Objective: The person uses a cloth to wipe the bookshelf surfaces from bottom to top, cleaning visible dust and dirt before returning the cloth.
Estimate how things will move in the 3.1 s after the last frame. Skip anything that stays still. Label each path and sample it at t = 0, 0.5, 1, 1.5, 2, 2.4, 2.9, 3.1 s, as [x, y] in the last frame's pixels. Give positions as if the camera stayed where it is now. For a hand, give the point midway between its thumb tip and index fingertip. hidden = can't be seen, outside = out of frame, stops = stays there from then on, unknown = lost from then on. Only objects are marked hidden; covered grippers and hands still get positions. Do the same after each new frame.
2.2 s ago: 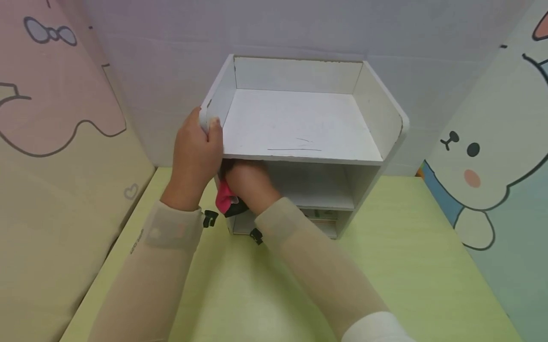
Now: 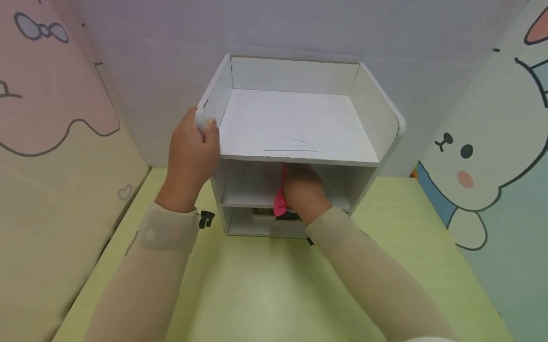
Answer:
pink and black cloth: [282, 201] [299, 204] [321, 211] [357, 192] [367, 207] [361, 207] [340, 195] [335, 188]
right hand: [290, 183] [303, 180] [322, 190] [329, 194] [336, 209] [337, 206] stops

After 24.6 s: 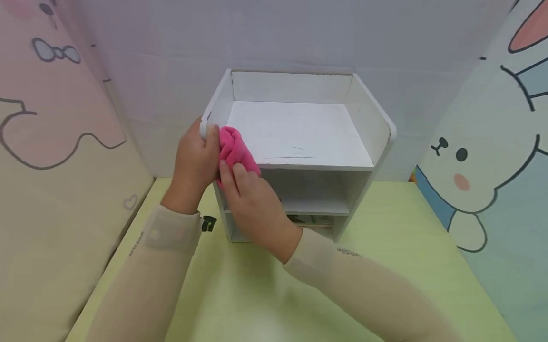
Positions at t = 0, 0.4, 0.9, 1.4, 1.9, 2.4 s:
pink and black cloth: [235, 152] [236, 154] [261, 154] [305, 155] [351, 154] [350, 155]
right hand: [225, 178] [234, 176] [261, 173] [310, 169] [356, 170] [354, 170]

